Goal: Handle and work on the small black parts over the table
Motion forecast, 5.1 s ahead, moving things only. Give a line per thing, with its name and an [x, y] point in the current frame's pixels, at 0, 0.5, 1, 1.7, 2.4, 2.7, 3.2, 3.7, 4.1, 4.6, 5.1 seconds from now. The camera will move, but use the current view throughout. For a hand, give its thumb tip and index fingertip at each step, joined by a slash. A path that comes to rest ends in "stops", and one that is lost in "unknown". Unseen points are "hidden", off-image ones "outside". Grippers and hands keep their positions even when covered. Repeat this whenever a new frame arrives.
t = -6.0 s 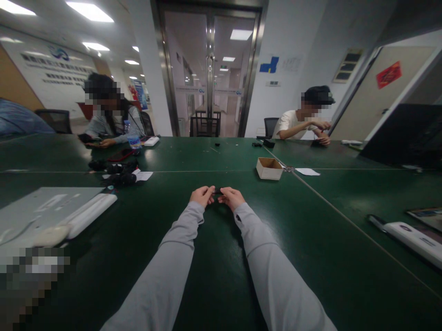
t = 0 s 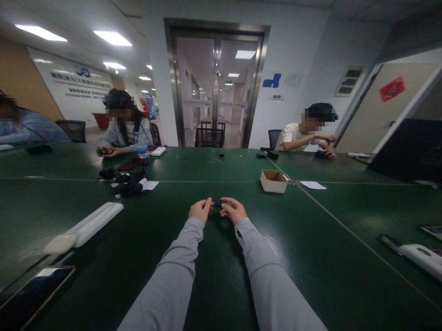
left hand: [211, 198]/[212, 208] [211, 198]/[212, 211] [211, 198]/[211, 214] [216, 202]/[214, 208] [214, 202]/[213, 197] [213, 203]/[213, 197] [213, 204]/[213, 197] [215, 203]/[215, 199] stops

